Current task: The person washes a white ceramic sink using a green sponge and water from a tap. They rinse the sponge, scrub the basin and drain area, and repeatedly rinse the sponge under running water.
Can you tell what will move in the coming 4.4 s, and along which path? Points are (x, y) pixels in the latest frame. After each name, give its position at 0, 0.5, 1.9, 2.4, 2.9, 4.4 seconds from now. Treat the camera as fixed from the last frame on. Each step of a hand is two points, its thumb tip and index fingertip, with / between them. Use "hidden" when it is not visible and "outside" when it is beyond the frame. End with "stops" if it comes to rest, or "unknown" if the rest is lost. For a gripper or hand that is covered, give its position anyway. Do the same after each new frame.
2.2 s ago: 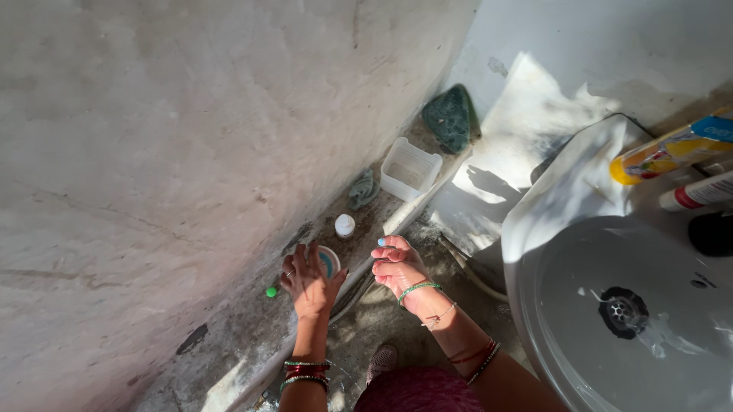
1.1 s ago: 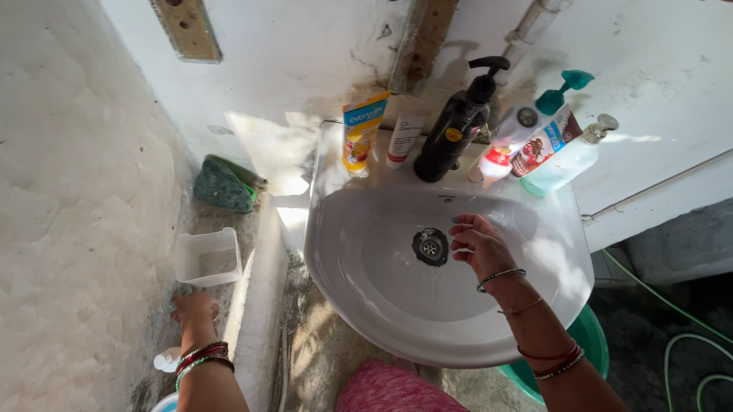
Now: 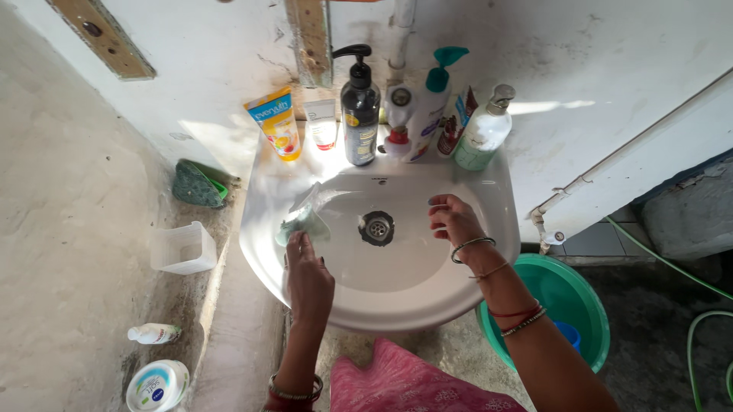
right hand: (433, 216)/(430, 204) (416, 219)/(412, 205) (404, 223)/(398, 205) stops

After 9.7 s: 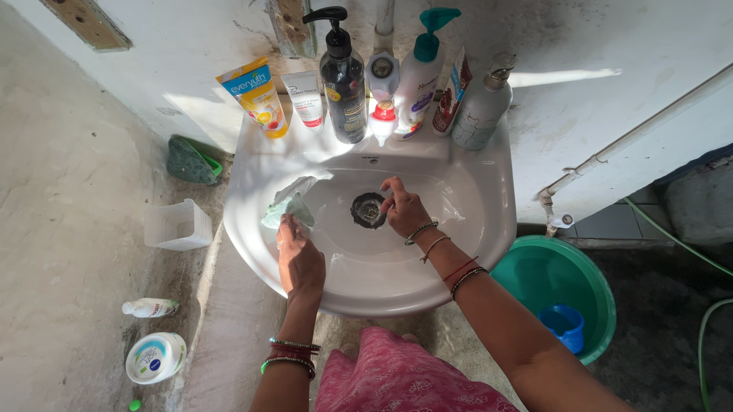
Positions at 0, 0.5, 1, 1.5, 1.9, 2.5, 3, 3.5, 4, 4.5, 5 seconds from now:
pale green sponge: (286, 213) (287, 213) (288, 212) (285, 213) (280, 209) (278, 209) (286, 209) (331, 196) (320, 202) (314, 204) hidden
left hand: (304, 246)/(288, 216) (304, 247)/(288, 216) (302, 244)/(289, 217) (301, 244)/(288, 215) (295, 241)/(285, 212) (300, 248)/(281, 216) (301, 248)/(291, 215) (306, 255)/(304, 230) (304, 246)/(289, 231) stops
right hand: (395, 206)/(385, 188) (395, 206)/(385, 188) (396, 207)/(386, 189) (394, 208)/(383, 191) (387, 210)/(377, 189) (341, 231)/(316, 199) (364, 258)/(345, 250) (327, 195)/(331, 186) (317, 214)/(320, 200) (311, 210)/(312, 193) (310, 223)/(311, 220)

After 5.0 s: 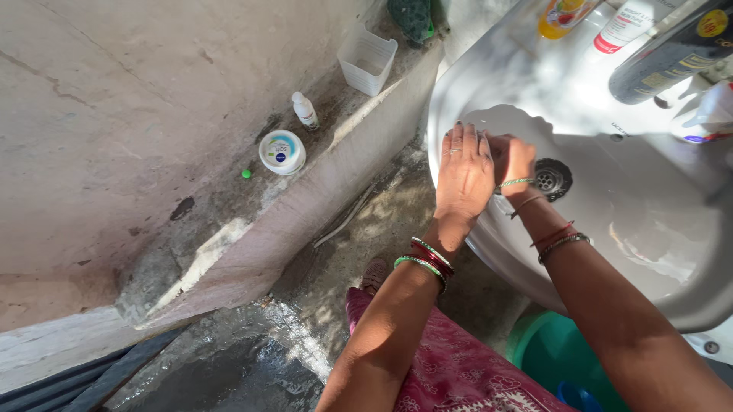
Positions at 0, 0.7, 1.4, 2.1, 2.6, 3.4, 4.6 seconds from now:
pale green sponge: hidden hidden hidden (506, 146) (508, 114) hidden (523, 237)
left hand: (484, 157)/(477, 134) (486, 164)/(481, 137) (477, 162)/(492, 130) (477, 164)/(491, 131) (481, 160)/(495, 127) (489, 166)/(498, 132) (497, 190)/(495, 173)
right hand: (487, 142)/(487, 140) (511, 170)/(503, 159) (478, 172)/(473, 163) (505, 142)/(504, 131) (512, 120)/(505, 111) (475, 164)/(480, 163) (541, 248)/(524, 241)

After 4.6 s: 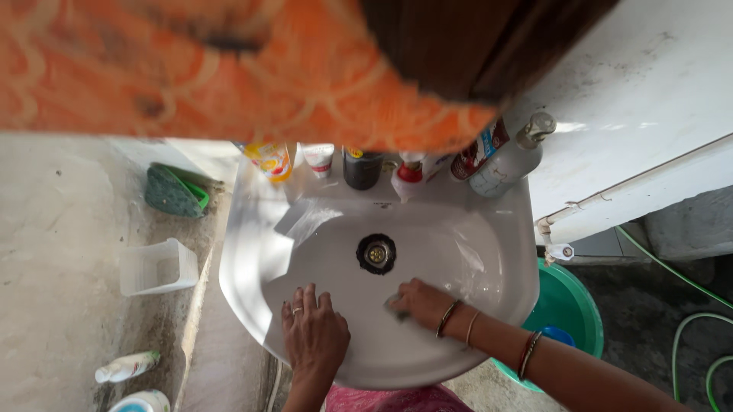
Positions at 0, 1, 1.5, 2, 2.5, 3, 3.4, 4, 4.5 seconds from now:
pale green sponge: (395, 306) (389, 284) (402, 263) (367, 250) (398, 237) (391, 316) (358, 326) hidden hidden
left hand: (334, 316)/(323, 299) (327, 305)/(332, 283) (362, 261)/(376, 252) (336, 294)/(337, 270) (353, 309)/(332, 265) (360, 308)/(340, 260) (348, 308)/(329, 277) (332, 306)/(314, 291) (320, 310)/(310, 283)
right hand: (412, 304)/(399, 307) (400, 283)/(387, 282) (406, 263)/(400, 260) (374, 256)/(377, 258) (397, 249)/(397, 248) (398, 302)/(398, 300) (374, 319)/(364, 315) (346, 299)/(333, 297) (333, 281)/(318, 274)

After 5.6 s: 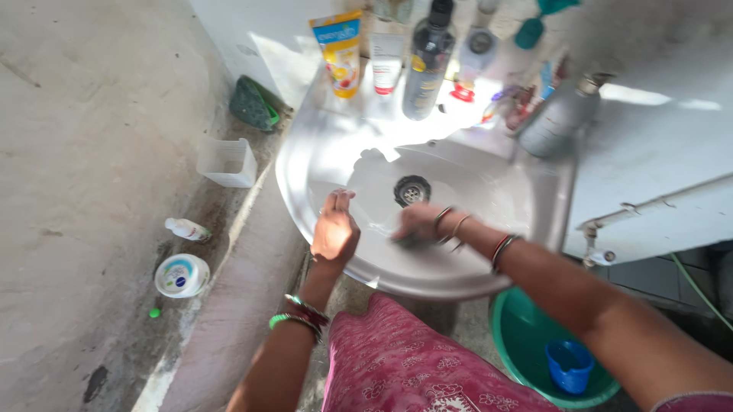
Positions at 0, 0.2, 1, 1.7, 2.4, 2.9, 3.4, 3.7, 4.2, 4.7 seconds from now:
pale green sponge: (409, 240) (430, 226) (494, 212) (469, 208) (357, 158) (353, 160) (357, 182) (345, 190) (324, 205) (331, 183)
left hand: (343, 215)/(350, 194) (353, 224)/(363, 208) (359, 222)/(358, 207) (364, 229)/(343, 207) (364, 218)/(334, 206) (364, 222)/(336, 208) (357, 225)/(329, 210) (362, 223)/(327, 204) stops
right hand: (401, 239)/(415, 234) (432, 230)/(418, 225) (470, 235)/(461, 229) (445, 227)/(448, 213) (365, 192)/(348, 171) (359, 186)/(344, 172) (369, 184)/(357, 185) (402, 253)/(381, 254) (352, 228)/(332, 217) (344, 191)/(336, 184)

